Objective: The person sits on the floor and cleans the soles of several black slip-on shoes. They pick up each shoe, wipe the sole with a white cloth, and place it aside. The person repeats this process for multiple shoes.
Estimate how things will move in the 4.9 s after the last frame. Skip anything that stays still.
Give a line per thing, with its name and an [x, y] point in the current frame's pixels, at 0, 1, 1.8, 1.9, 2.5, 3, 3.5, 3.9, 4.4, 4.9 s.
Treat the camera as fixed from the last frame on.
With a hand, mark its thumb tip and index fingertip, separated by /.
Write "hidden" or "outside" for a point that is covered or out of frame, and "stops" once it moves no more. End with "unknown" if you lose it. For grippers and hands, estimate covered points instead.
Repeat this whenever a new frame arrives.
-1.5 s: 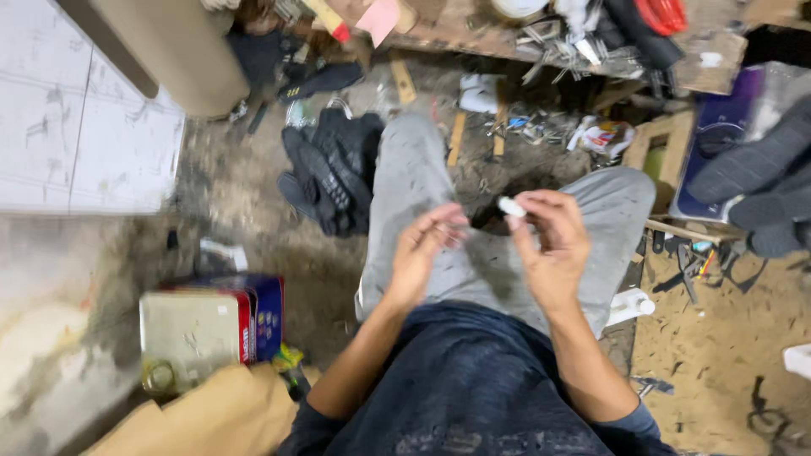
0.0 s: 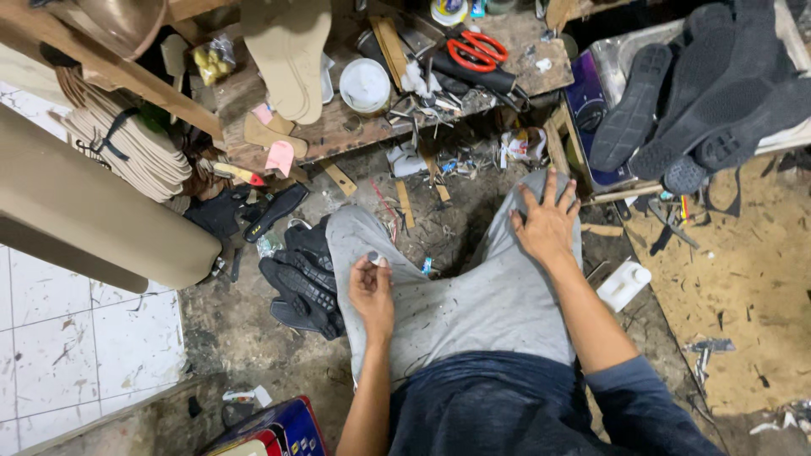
small white cloth wad: [378, 260] [360, 251] [358, 251] [358, 251] [355, 251] [356, 251] [361, 251] [424, 260] [418, 262] [414, 231]
left hand: [381, 264]/[371, 257] [367, 254]/[361, 248] [364, 255]/[357, 248] [364, 255]/[357, 247] [361, 254]/[353, 247] [363, 255]/[355, 246] [369, 254]/[359, 247] [427, 266]/[419, 253] [421, 269]/[416, 256] [496, 233]/[505, 218]
right hand: [512, 214]/[520, 186] [523, 214]/[532, 186] [520, 213]/[530, 186] [520, 214]/[528, 187] [517, 214]/[527, 187] [518, 213]/[527, 187] [509, 215]/[509, 196] [444, 253]/[431, 262] [428, 258]/[418, 270] [409, 230]/[412, 224]

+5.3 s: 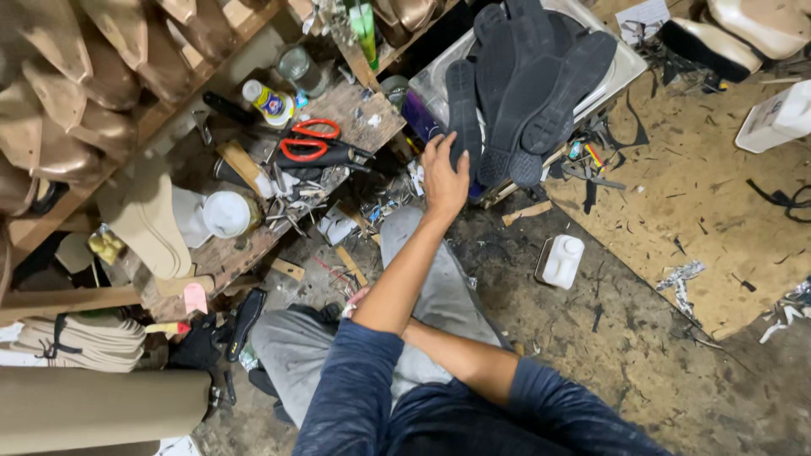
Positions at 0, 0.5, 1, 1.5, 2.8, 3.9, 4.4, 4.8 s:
small white cloth wad: [350, 308] [362, 297] [373, 286] [269, 189] [297, 343] [318, 377] [322, 380] [320, 363]
black rubber shoe sole: [464, 117] [442, 180] [326, 401] [289, 423] [235, 374] [268, 336] [256, 343] [251, 350]
left hand: [466, 152]/[451, 129] [437, 172]/[440, 141] [330, 396]/[338, 345] [318, 408]/[313, 362] [278, 329]/[264, 294] [274, 314]/[266, 280] [268, 320]/[259, 286] [265, 327]/[264, 283]
right hand: [344, 305]/[340, 300] [349, 306]/[344, 298] [380, 286]/[373, 276] [275, 195]/[262, 186] [311, 344]/[291, 329] [334, 375]/[309, 375] [336, 371]/[318, 368] [328, 355]/[311, 351]

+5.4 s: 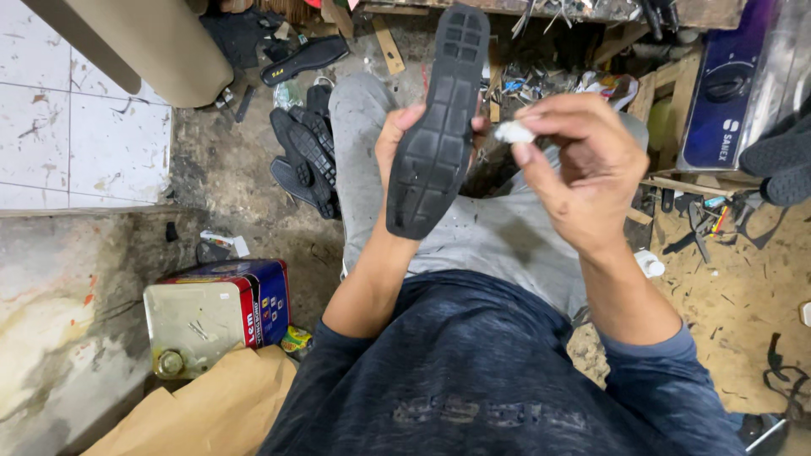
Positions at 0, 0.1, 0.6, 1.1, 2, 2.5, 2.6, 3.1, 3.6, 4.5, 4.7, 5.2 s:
small white cloth wad: [513, 132] [497, 140] [470, 181] [488, 156] [494, 125] outside outside outside outside [525, 85] [517, 99] [499, 101]
black rubber shoe sole: [438, 123] [442, 125] [449, 133] [455, 141] [447, 160] [405, 197] [403, 197] [413, 181] [421, 166] [453, 171] [455, 171] [465, 184]
left hand: [416, 110]/[469, 94] [417, 120]/[471, 87] [420, 130]/[452, 61] [423, 141]/[466, 79] [415, 163]/[456, 95] [383, 179]/[405, 128] [380, 179]/[399, 128] [389, 165]/[407, 104] [396, 161]/[414, 94] [434, 169]/[465, 94] [434, 169]/[466, 94] [455, 181]/[491, 107]
right hand: [518, 145]/[529, 128] [503, 156]/[511, 135] [480, 191]/[486, 183] [497, 168]/[503, 156] [502, 140]/[507, 127] outside outside outside unknown

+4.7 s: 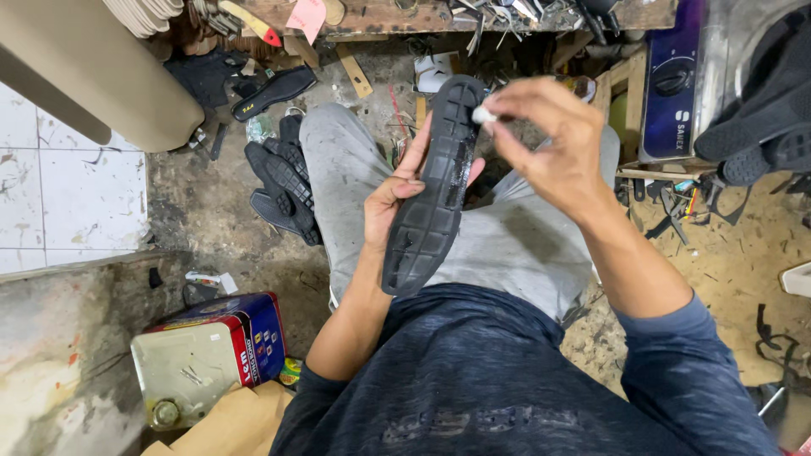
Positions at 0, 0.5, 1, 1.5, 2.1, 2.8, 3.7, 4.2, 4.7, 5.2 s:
small white cloth wad: [484, 114] [467, 118] [456, 150] [418, 221] [407, 251] [477, 122] [516, 127] [460, 133] [454, 121] [455, 127]
black rubber shoe sole: [435, 187] [447, 198] [448, 193] [445, 170] [435, 176] [446, 189] [313, 157] stops
black rubber shoe sole: [760, 114] [760, 114] [760, 114] [760, 114] [760, 114] [760, 114] [760, 114] [760, 114] [760, 107] [429, 225]
left hand: [413, 190]/[436, 114] [435, 199]/[461, 123] [403, 151]/[454, 121] [368, 140]/[445, 105] [414, 152]/[428, 108] [427, 182]/[449, 119] [279, 191]/[261, 171] [560, 166]/[595, 138] [654, 137]/[693, 110] [417, 151]/[425, 150]
right hand: [491, 122]/[491, 101] [481, 123]/[482, 102] [460, 171]/[459, 153] [434, 220]/[430, 203] [425, 263]/[418, 248] [481, 138]/[483, 121] [520, 136]/[530, 116] [451, 137]/[459, 124] [445, 113]/[451, 105] [454, 127]/[457, 113]

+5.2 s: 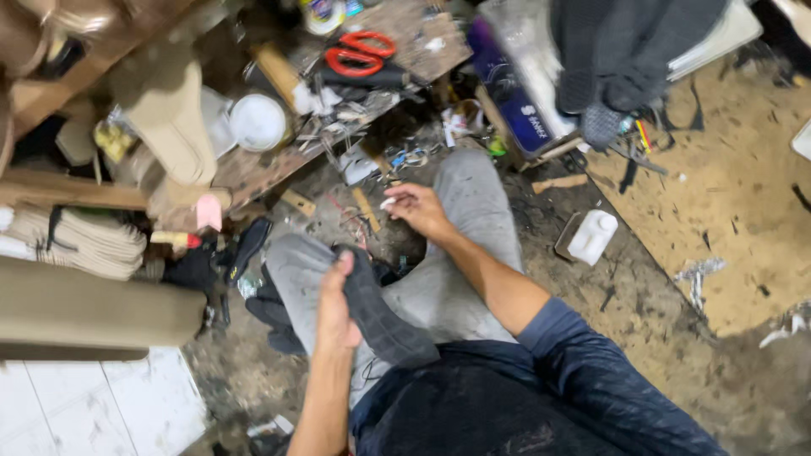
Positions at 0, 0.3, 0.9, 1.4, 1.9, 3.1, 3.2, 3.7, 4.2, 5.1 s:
small white cloth wad: [388, 203] [382, 158] [298, 114] [304, 163] [318, 278] [340, 305] [342, 323] [334, 275] [371, 134] [341, 237]
black rubber shoe sole: [380, 317] [404, 335] [308, 327] [310, 271] [333, 250] [300, 260] [302, 262] [308, 268] [335, 260] [324, 274]
left hand: [346, 256]/[358, 248] [382, 311]/[401, 278] [293, 331]/[315, 289] [295, 275]/[295, 230] [312, 251]/[311, 207] [280, 262]/[270, 226] [281, 261]/[273, 226] [283, 263]/[283, 221] [288, 271]/[323, 233] [305, 277]/[318, 229]
right hand: [386, 204]/[383, 191] [386, 161]/[382, 147] [306, 113]/[291, 106] [321, 168]/[312, 151] [331, 281]/[316, 268] [358, 314]/[345, 309] [360, 319]/[346, 314] [352, 287]/[338, 281] [382, 145]/[380, 128] [356, 241]/[340, 219]

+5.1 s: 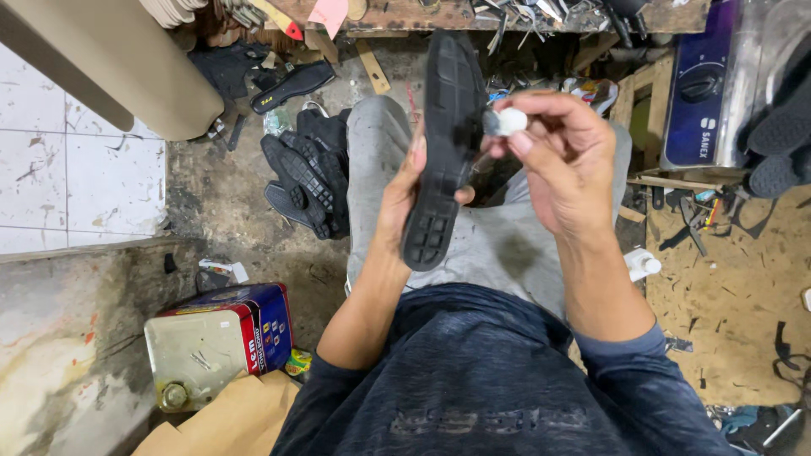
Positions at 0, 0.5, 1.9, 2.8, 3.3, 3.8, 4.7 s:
small white cloth wad: [506, 122] [469, 111] [431, 222] [460, 175] [446, 207] [489, 131] [493, 145]
black rubber shoe sole: [444, 149] [456, 165] [414, 129] [438, 138] [435, 145] [439, 156] [395, 186]
left hand: [416, 141]/[443, 103] [411, 158]/[454, 114] [397, 142]/[397, 83] [408, 163]/[425, 95] [405, 174]/[426, 104] [403, 187]/[434, 116] [365, 195]/[379, 148]
right hand: [517, 136]/[522, 103] [475, 128]/[481, 111] [449, 234]/[444, 219] [466, 190]/[461, 176] [459, 210]/[462, 202] [497, 149]/[499, 136] [499, 153]/[503, 140]

